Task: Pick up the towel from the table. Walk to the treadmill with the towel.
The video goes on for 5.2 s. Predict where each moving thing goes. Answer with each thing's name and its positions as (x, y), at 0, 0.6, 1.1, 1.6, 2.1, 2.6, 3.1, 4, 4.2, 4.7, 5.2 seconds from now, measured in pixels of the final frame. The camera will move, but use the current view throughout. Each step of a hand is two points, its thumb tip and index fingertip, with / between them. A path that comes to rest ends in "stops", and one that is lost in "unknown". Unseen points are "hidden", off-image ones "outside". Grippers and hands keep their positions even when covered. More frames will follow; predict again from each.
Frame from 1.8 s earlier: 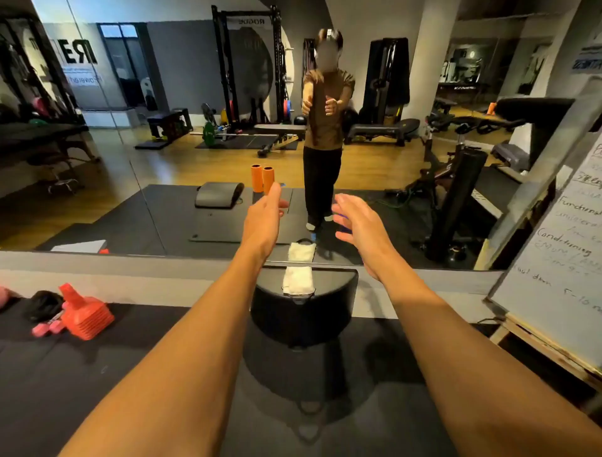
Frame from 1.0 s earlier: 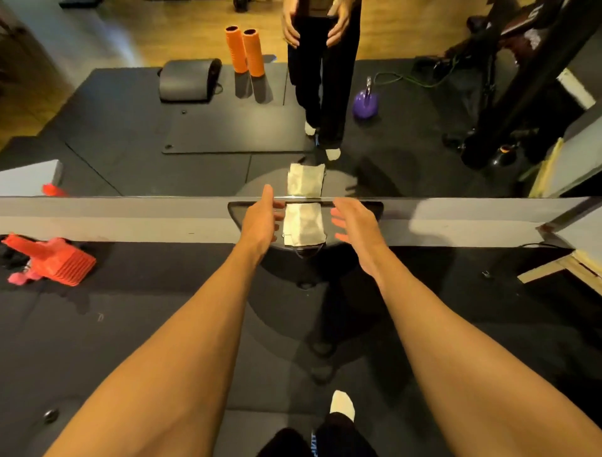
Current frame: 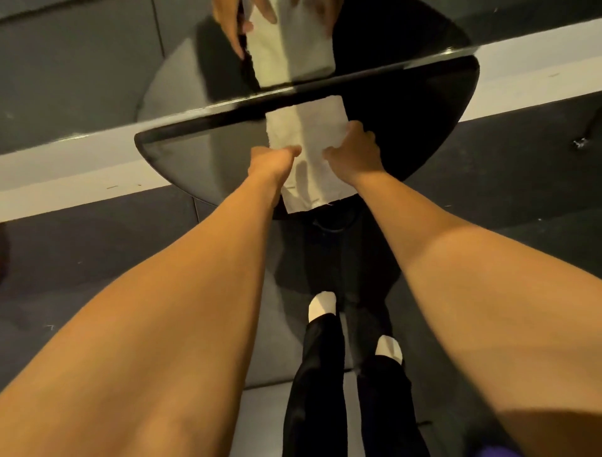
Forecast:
white towel: (311, 154) (338, 142) hidden hidden hidden hidden hidden hidden hidden hidden hidden
left hand: (300, 144)/(276, 158) (315, 146)/(306, 145) unknown
right hand: (326, 147)/(349, 128) (359, 134)/(368, 120) unknown

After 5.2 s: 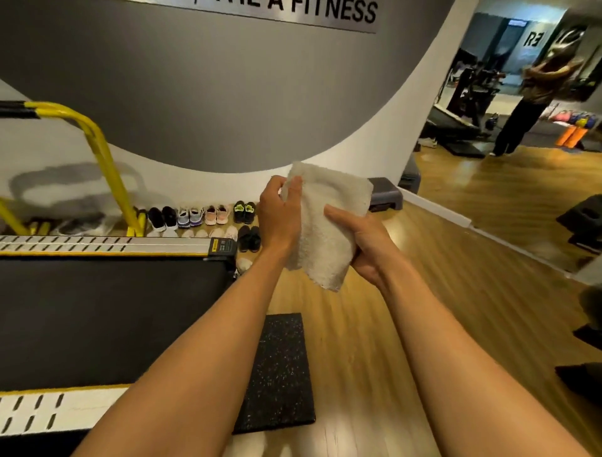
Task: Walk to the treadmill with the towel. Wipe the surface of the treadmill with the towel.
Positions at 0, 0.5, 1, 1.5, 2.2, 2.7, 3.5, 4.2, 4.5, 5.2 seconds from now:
white towel: (325, 224) (277, 167) (183, 171) (91, 146) outside outside outside outside outside outside
left hand: (296, 173)/(298, 189) (245, 139)/(248, 153) (136, 151)/(145, 162) (38, 137)/(54, 148) outside outside outside outside outside outside
right hand: (323, 211)/(323, 201) (275, 156)/(268, 154) (179, 157)/(168, 153) (77, 129)/(74, 124) outside outside outside outside outside outside

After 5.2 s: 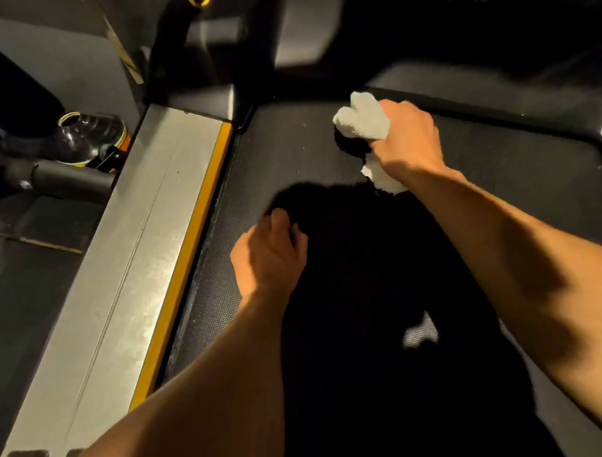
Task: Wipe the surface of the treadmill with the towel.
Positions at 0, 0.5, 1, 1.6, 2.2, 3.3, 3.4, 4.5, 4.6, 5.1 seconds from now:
white towel: (371, 134) (294, 145) (293, 131) (271, 138) (301, 123) (302, 246) (323, 167) (339, 183) (357, 172) (404, 127)
left hand: (295, 222)/(286, 228) (295, 223)/(285, 231) (296, 224)/(287, 230) (298, 226)/(287, 230) (289, 223)/(280, 231) (272, 208)/(267, 180) (279, 208)/(278, 188) (286, 233)/(275, 181) (289, 237)/(275, 181) (296, 230)/(274, 180)
right hand: (375, 130)/(373, 118) (315, 154)/(299, 136) (316, 133)/(295, 116) (295, 155)/(272, 142) (319, 132)/(301, 116) (302, 255)/(287, 235) (337, 180)/(323, 167) (365, 196)/(344, 181) (382, 180)/(363, 162) (432, 151)/(416, 128)

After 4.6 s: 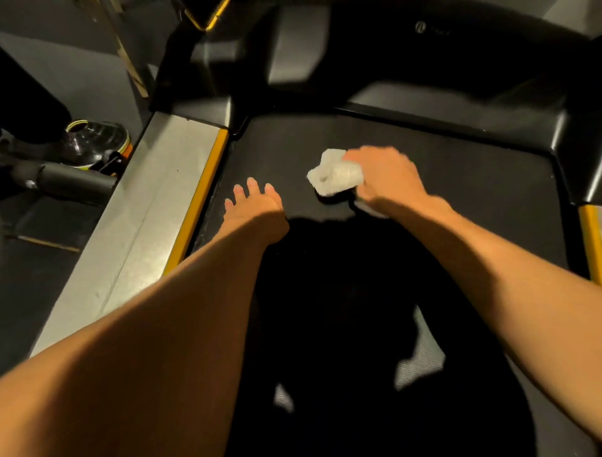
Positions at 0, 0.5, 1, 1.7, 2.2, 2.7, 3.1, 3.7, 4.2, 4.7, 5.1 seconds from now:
white towel: (337, 174) (378, 137) (394, 141) (412, 174) (426, 159) (461, 151) (509, 152) (499, 168) (475, 197) (519, 225) (452, 221)
left hand: (276, 232)/(265, 183) (282, 226)/(264, 181) (283, 220)/(266, 182) (347, 210)/(353, 177) (372, 221)/(366, 190) (368, 220)/(363, 187) (396, 217)/(393, 192) (402, 214)/(389, 190) (400, 216)/(390, 190) (399, 217)/(390, 193) (403, 219)/(390, 195)
right hand: (359, 181)/(342, 166) (402, 158)/(389, 138) (407, 163)/(398, 136) (422, 194)/(414, 178) (439, 177)/(428, 156) (487, 169)/(464, 153) (528, 167)/(516, 153) (510, 187)/(506, 163) (480, 203)/(474, 201) (535, 230)/(523, 226) (458, 233)/(453, 226)

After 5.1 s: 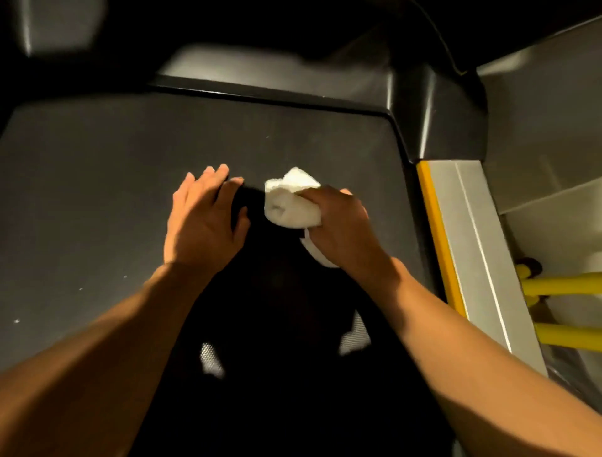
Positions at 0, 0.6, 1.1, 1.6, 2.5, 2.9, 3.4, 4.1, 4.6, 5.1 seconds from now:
white towel: (295, 202) (266, 183) (246, 167) (205, 173) (119, 210) (70, 298) (86, 224) (55, 205) (37, 253) (39, 305)
left hand: (244, 209)/(232, 183) (199, 215)/(203, 188) (115, 207)/(132, 174) (109, 202)/(133, 172) (46, 242)/(48, 216) (32, 246)/(52, 222) outside/(21, 213) outside outside outside
right hand: (303, 214)/(300, 206) (283, 206)/(269, 180) (265, 189)/(249, 157) (221, 187)/(207, 161) (142, 233)/(126, 202) (84, 313)/(73, 309) (107, 232)/(86, 208) (73, 225)/(66, 202) (61, 264)/(33, 241) (80, 319)/(54, 302)

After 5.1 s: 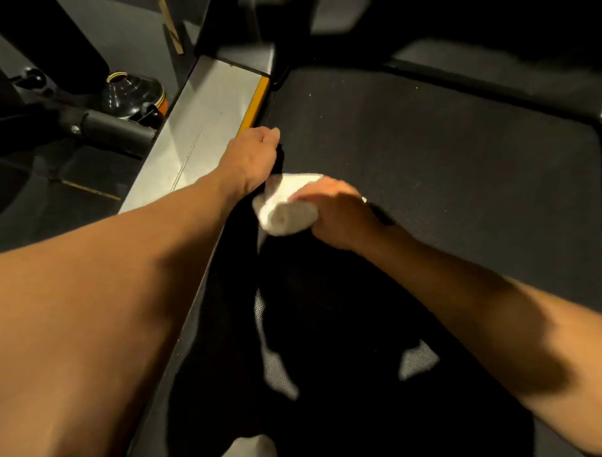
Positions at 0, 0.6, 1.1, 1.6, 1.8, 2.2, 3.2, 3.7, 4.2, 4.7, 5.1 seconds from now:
white towel: (288, 203) (299, 240) (336, 222) (381, 204) (396, 188) (439, 195) (437, 179) (409, 211) (449, 216) (496, 219) (517, 238)
left hand: (275, 127)/(279, 146) (279, 154)/(278, 154) (299, 186)/(299, 169) (333, 215)/(336, 175) (342, 217)/(350, 177) (350, 221)/(364, 185) (354, 209)/(365, 184) (350, 194)/(356, 176) (390, 206)/(394, 192) (393, 214)/(391, 192) (401, 224)/(406, 198)
right hand: (310, 220)/(292, 205) (318, 243)/(302, 226) (349, 228)/(341, 217) (378, 205)/(378, 189) (406, 215)/(402, 180) (450, 211)/(434, 191) (454, 197)/(447, 166) (412, 218)/(396, 216) (464, 240)/(446, 214) (502, 237)/(490, 218) (535, 262)/(527, 232)

